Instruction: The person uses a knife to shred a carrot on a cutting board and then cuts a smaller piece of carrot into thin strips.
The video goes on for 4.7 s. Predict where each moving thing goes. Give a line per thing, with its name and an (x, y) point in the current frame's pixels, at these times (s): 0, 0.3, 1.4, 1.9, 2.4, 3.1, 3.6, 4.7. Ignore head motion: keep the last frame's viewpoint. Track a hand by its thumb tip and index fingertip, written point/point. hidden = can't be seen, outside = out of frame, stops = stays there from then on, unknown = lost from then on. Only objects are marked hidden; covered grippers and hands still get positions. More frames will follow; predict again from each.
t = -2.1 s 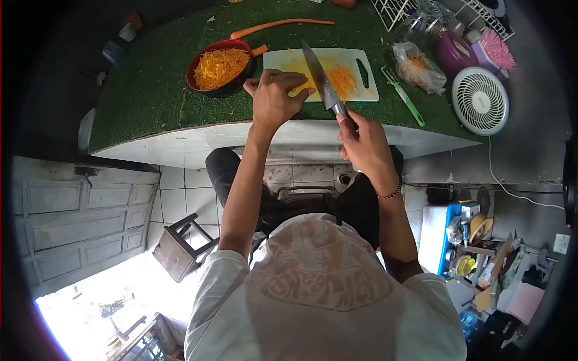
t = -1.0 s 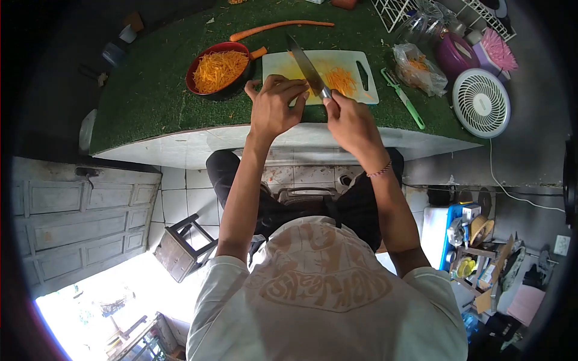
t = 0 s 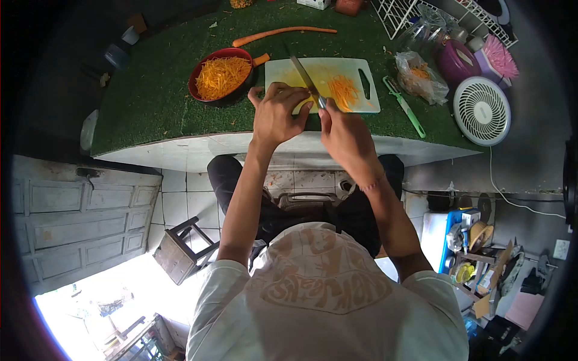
kitchen knife: (310, 86) (320, 84) (333, 91) (324, 97) (319, 98) (318, 96) (316, 97) (332, 89)
thin carrot slices: (310, 98) (309, 97) (294, 103) (307, 100) (309, 103) (308, 103) (307, 104) hidden
left hand: (307, 105)/(306, 96) (308, 104)/(306, 97) (292, 104)/(290, 102) (305, 107)/(305, 100) (304, 112)/(307, 103) (304, 112)/(307, 104) (303, 110)/(306, 104) (286, 106)/(287, 96)
right hand: (321, 111)/(329, 110) (335, 111)/(336, 117) (349, 125)/(348, 129) (337, 127)/(340, 130) (332, 133)/(334, 132) (329, 128)/(335, 133) (326, 131)/(333, 131) (343, 117)/(344, 115)

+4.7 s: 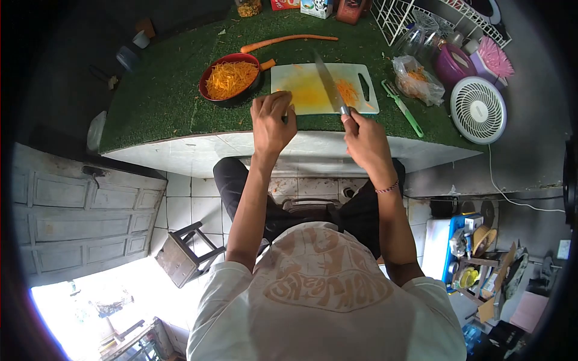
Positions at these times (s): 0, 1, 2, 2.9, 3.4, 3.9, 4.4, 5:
kitchen knife: (333, 91) (324, 98) (316, 93) (324, 100) (321, 100) (322, 89) (318, 95) (312, 85)
left hand: (290, 107)/(291, 98) (308, 110)/(309, 99) stops
right hand: (343, 117)/(345, 116) (339, 127)/(342, 129) (325, 119)/(332, 119) (338, 129)/(341, 126) (332, 130)/(338, 129) (334, 116)/(335, 120) (329, 124)/(334, 124) (322, 109)/(328, 110)

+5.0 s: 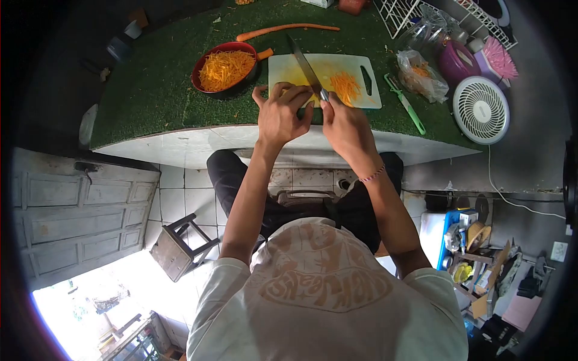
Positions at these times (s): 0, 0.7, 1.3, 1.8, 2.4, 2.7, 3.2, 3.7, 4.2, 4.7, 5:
kitchen knife: (312, 78) (331, 86) (342, 82) (335, 91) (326, 81) (327, 78) (324, 84) (323, 86) (325, 71) (325, 81) (335, 76)
thin carrot slices: (312, 95) (290, 92) (287, 87) (310, 91) (314, 95) (317, 95) (315, 96) (316, 97) (316, 96) hidden hidden
left hand: (308, 106)/(309, 95) (296, 91)/(298, 80) (293, 59)/(294, 56) (310, 96)/(311, 86) (308, 106)/(314, 97) (311, 107)/(315, 98) (310, 108)/(314, 98) (310, 109)/(315, 99) (311, 110)/(315, 99) (284, 100)/(282, 88) (299, 102)/(302, 91)
right hand: (323, 103)/(329, 104) (341, 111)/(343, 115) (349, 109)/(351, 114) (345, 122)/(347, 127) (337, 104)/(336, 116) (337, 101)/(336, 111) (334, 113)/(336, 116) (333, 115)/(337, 114) (332, 95)/(335, 101) (337, 106)/(337, 112) (345, 105)/(348, 100)

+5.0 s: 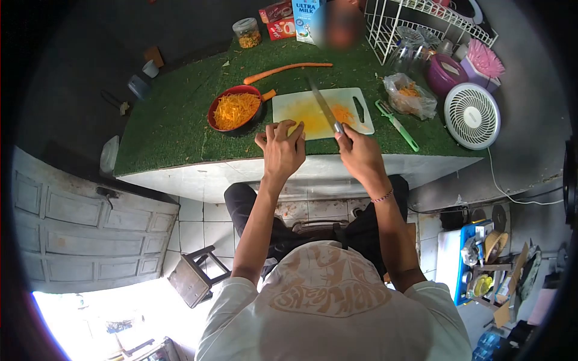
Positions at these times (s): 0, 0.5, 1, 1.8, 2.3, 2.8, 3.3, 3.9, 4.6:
kitchen knife: (327, 109) (327, 109) (336, 115) (374, 123) (372, 116) stops
left hand: (300, 136)/(302, 126) (335, 135)/(335, 118) (342, 130)/(341, 110) (340, 130)/(344, 114) (342, 129)/(341, 108) (361, 134)/(361, 126) (361, 129)/(357, 123) (291, 100)/(295, 91) (307, 121)/(307, 113)
right hand: (338, 134)/(341, 129) (344, 152)/(346, 133) (348, 154)/(351, 133) (379, 150)/(384, 138) (378, 146)/(381, 134) stops

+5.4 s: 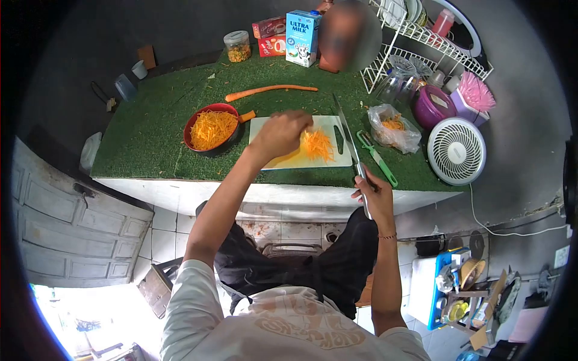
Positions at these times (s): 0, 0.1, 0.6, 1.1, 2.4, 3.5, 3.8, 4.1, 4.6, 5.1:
kitchen knife: (351, 145) (350, 142) (350, 141) (352, 140) (298, 154) (301, 151) (300, 149) (298, 150) (296, 151) (296, 158)
short carrot chunk: (247, 116) (247, 116) (266, 127) (287, 140) stops
left hand: (301, 129)/(306, 126) (281, 120)/(289, 115) (252, 113)/(254, 106) (288, 148)/(283, 137) (285, 147)/(280, 141) (285, 147)/(282, 135) (288, 146)/(281, 137) (288, 146)/(281, 136) (282, 145)/(281, 135) (302, 110)/(312, 104)
right hand: (356, 177)/(359, 165) (356, 178)/(359, 165) (357, 177)/(358, 166) (359, 173)/(359, 173) (310, 195)/(319, 180) (315, 190)/(321, 180) (315, 189)/(320, 180) (315, 189)/(319, 180) (311, 191)/(318, 179) (307, 194)/(314, 182)

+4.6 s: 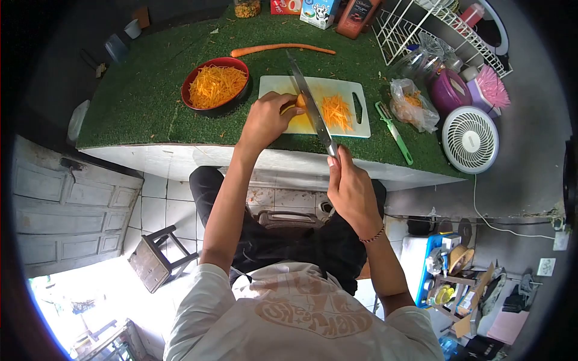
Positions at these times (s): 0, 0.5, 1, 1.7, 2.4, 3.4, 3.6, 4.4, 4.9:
kitchen knife: (315, 116) (314, 123) (311, 127) (315, 124) (305, 125) (308, 116) (335, 116) (333, 129) (331, 136)
short carrot chunk: (301, 101) (300, 104) (300, 104) (300, 104) (294, 104) (277, 118) (285, 118) (280, 118) (277, 117)
carrot chunk half: hidden hidden hidden hidden hidden (309, 116) (309, 116) (310, 112) (273, 99)
left hand: (297, 107)/(296, 97) (324, 71)/(335, 66) (317, 81)/(327, 78) (281, 84)/(287, 70) (296, 116)/(297, 98) (281, 128)/(276, 113) (298, 125)/(295, 107) (302, 119)/(298, 105) (273, 125)/(269, 114)
right hand: (330, 162)/(337, 149) (325, 165)/(333, 152) (319, 165)/(328, 156) (326, 162)/(332, 159) (315, 164)/(325, 162) (319, 161)/(324, 159) (343, 164)/(344, 157) (343, 179)/(342, 175) (341, 183)/(339, 179)

